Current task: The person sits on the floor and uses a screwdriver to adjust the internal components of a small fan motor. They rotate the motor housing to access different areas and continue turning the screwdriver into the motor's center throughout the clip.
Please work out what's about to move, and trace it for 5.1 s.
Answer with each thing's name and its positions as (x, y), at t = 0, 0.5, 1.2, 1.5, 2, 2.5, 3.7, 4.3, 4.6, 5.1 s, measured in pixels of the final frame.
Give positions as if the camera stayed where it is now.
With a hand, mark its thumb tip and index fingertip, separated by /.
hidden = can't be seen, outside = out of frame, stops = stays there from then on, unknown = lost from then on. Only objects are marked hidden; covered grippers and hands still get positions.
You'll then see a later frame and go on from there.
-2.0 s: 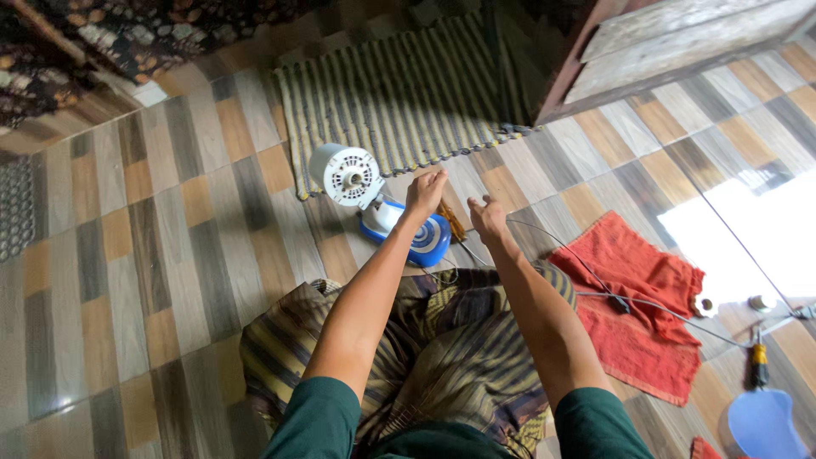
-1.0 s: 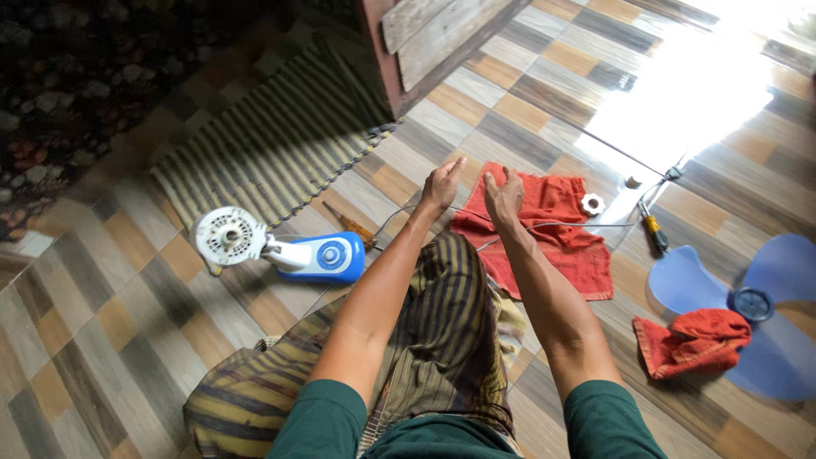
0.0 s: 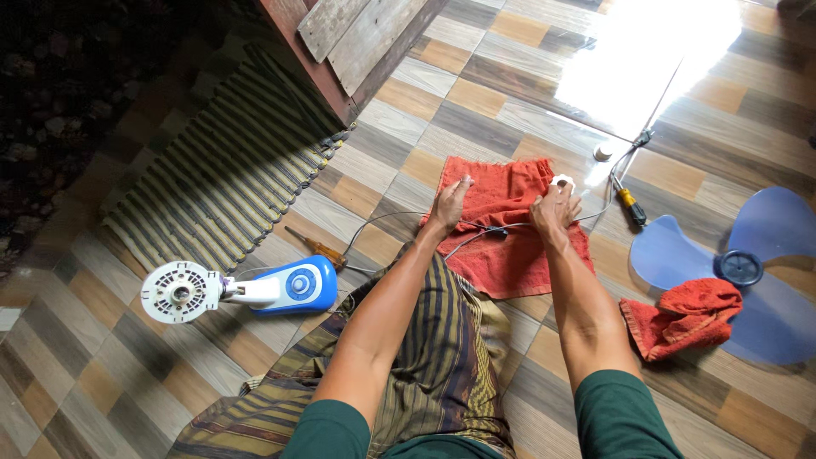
white plastic ring nut: (562, 185) (562, 186) (419, 176) (399, 192) (399, 200) (399, 199) (404, 193) stops
yellow and black screwdriver: (630, 201) (630, 201) (630, 201) (630, 201) (630, 201) (630, 201) (618, 207) (611, 198) (608, 193) (526, 157)
grey power cord with plug: (589, 217) (589, 217) (589, 217) (589, 217) (589, 217) (589, 217) (589, 217) (556, 233) (555, 224) (482, 187)
left hand: (465, 176)/(473, 181) (440, 175)/(450, 179) (372, 190)/(385, 193) (358, 196)/(371, 199) (356, 199)/(368, 202) (370, 190)/(384, 194) (479, 168)/(488, 176) (463, 169)/(471, 175) (449, 168)/(458, 175) (415, 170)/(426, 175)
right hand: (539, 196)/(549, 188) (537, 201)/(545, 196) (423, 198)/(414, 192) (411, 209)/(393, 204) (411, 222)/(394, 213) (413, 220)/(399, 209) (583, 197)/(595, 182) (587, 212)/(605, 190) (587, 205)/(605, 191) (530, 147)/(533, 131)

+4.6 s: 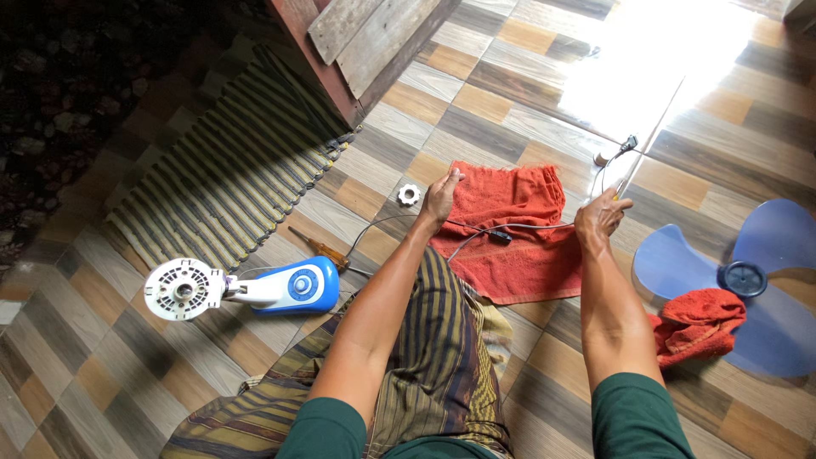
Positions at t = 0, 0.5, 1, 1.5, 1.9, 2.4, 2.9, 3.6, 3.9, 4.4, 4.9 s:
yellow and black screwdriver: (615, 195) (529, 160) (455, 186) (390, 209) (385, 219) (395, 217) stops
grey power cord with plug: (561, 227) (485, 190) (389, 216) (344, 206) (361, 203) (380, 184) stops
small white fan blade cap: (602, 158) (602, 158) (602, 158) (602, 158) (602, 158) (602, 158) (602, 158) (578, 149) (579, 151) (571, 155) (486, 150)
left hand: (454, 170)/(464, 178) (420, 173)/(431, 178) (373, 191)/(388, 195) (372, 203)/(390, 207) (377, 200)/(393, 206) (429, 180)/(432, 197) (482, 165)/(491, 173) (477, 164)/(486, 173) (460, 168)/(470, 176) (434, 173)/(446, 180) (397, 175)/(411, 178)
right hand: (593, 207)/(612, 194) (536, 150)/(539, 134) (424, 179)/(418, 162) (397, 214)/(388, 201) (394, 218)/(389, 200) (464, 182)/(469, 172) (562, 172)/(581, 156) (563, 165)/(567, 150) (561, 171)/(566, 150) (561, 175)/(557, 163) (492, 166)/(477, 152)

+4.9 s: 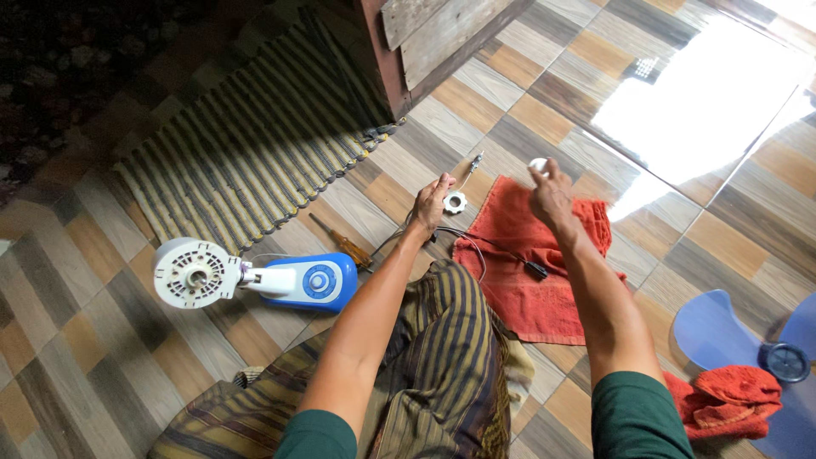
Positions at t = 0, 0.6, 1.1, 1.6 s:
small white fan blade cap: (539, 167) (410, 171) (399, 196) (399, 198)
left hand: (443, 175)/(454, 180) (382, 187)/(397, 188) (354, 199)/(371, 201) (373, 188)/(389, 190)
right hand: (540, 185)/(528, 166) (413, 189)/(402, 176) (401, 210)/(396, 200) (405, 198)/(402, 179)

